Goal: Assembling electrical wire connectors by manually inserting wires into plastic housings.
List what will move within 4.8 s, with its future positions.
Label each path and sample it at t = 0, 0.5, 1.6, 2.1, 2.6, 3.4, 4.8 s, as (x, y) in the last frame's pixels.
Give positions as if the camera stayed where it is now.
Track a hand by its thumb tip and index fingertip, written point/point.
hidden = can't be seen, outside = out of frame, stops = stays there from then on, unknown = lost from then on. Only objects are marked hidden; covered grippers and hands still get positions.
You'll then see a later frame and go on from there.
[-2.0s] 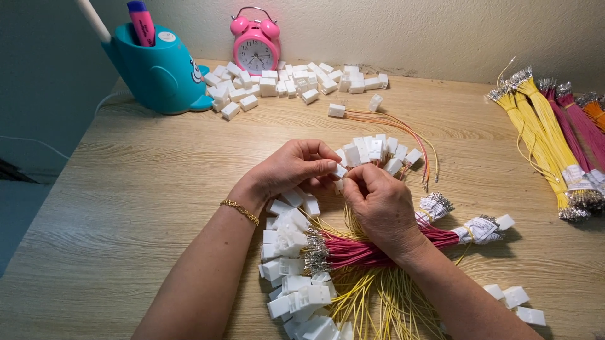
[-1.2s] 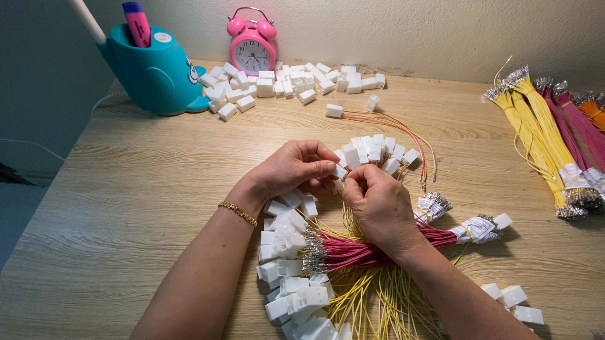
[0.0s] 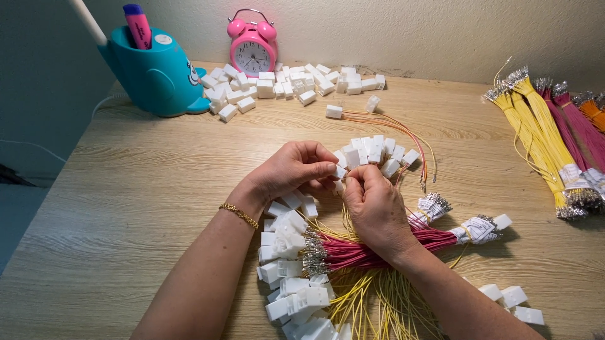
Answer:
left hand: (336, 171)/(336, 165) (335, 172)/(334, 166) (336, 171)/(336, 164) (336, 170)/(336, 164) (336, 170)/(335, 166) (338, 166)/(339, 160) (324, 152)/(334, 142)
right hand: (352, 180)/(349, 180) (352, 180)/(352, 179) (350, 181)/(348, 184) (345, 184)/(346, 186) (352, 181)/(350, 184) (355, 173)/(351, 167) (351, 192)/(355, 200)

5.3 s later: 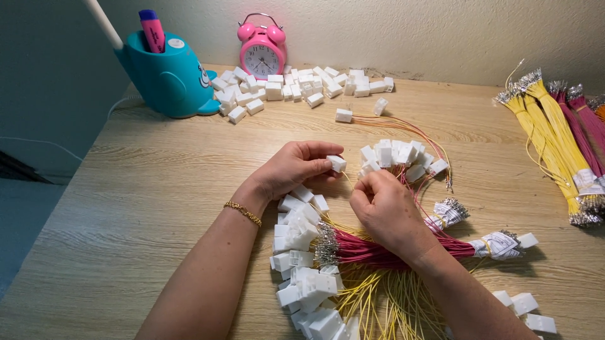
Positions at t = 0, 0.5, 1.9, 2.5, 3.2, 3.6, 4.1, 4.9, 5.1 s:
right hand: (357, 194)/(359, 198) (350, 188)/(357, 192) (341, 228)/(343, 236) (337, 228)/(339, 232) (335, 231)/(343, 237) (341, 224)/(343, 230) (349, 223)/(343, 221) (336, 232)/(330, 237) (335, 236)/(333, 241)

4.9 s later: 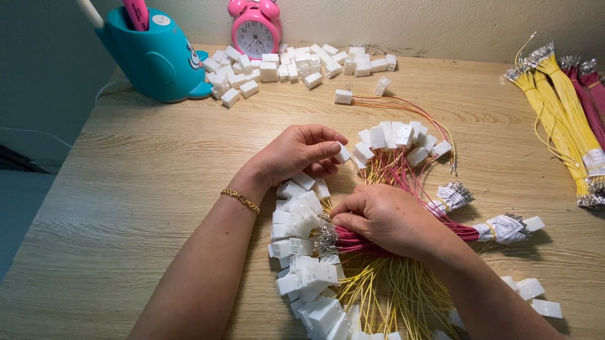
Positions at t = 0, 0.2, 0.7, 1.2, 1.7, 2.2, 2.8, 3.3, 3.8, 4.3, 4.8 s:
single red wire with metal terminal: hidden hidden hidden hidden (340, 234) (347, 231) (358, 200) (372, 239) (370, 249) (383, 250) (372, 247)
right hand: (336, 219)/(330, 224) (335, 223)/(333, 228) (338, 218)/(340, 230) (336, 220)/(346, 234) (342, 228)/(348, 238) (349, 237)/(357, 239) (360, 202)/(363, 209) (379, 240)/(373, 241) (373, 253)/(372, 250) (386, 251)/(386, 253) (372, 249)/(376, 250)

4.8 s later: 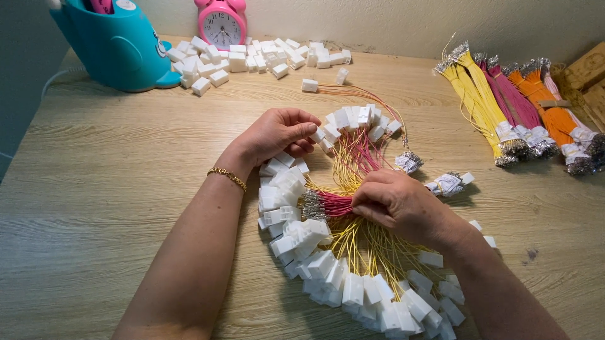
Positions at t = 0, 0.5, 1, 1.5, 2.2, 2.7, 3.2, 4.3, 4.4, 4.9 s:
single red wire with metal terminal: (352, 206) (347, 201) (350, 200) (342, 196) (342, 186) (342, 186) (336, 189) (331, 137) (330, 139) (340, 138)
right hand: (352, 207)/(355, 208) (349, 201)/(349, 204) (355, 199)/(351, 204) (347, 196)/(344, 202) (351, 192)/(331, 177) (354, 187)/(330, 177) (342, 193)/(324, 185) (332, 134)/(331, 147) (330, 136)/(331, 148) (344, 138)/(340, 147)

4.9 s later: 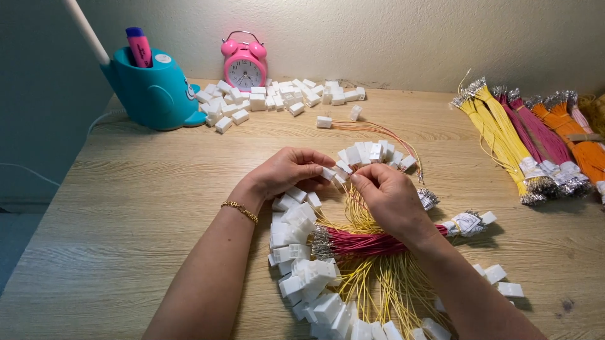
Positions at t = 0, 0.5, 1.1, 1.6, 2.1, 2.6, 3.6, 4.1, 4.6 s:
single red wire with metal terminal: (350, 177) (342, 185) (344, 191) (347, 184) (346, 184) (346, 183) stops
right hand: (353, 177)/(350, 184) (346, 187)/(344, 197) (350, 194)/(347, 205) (349, 189)/(350, 200) (349, 190)/(349, 200) (347, 190)/(348, 197) (350, 180)/(350, 185) (349, 185)/(348, 192) (349, 185)/(349, 190)

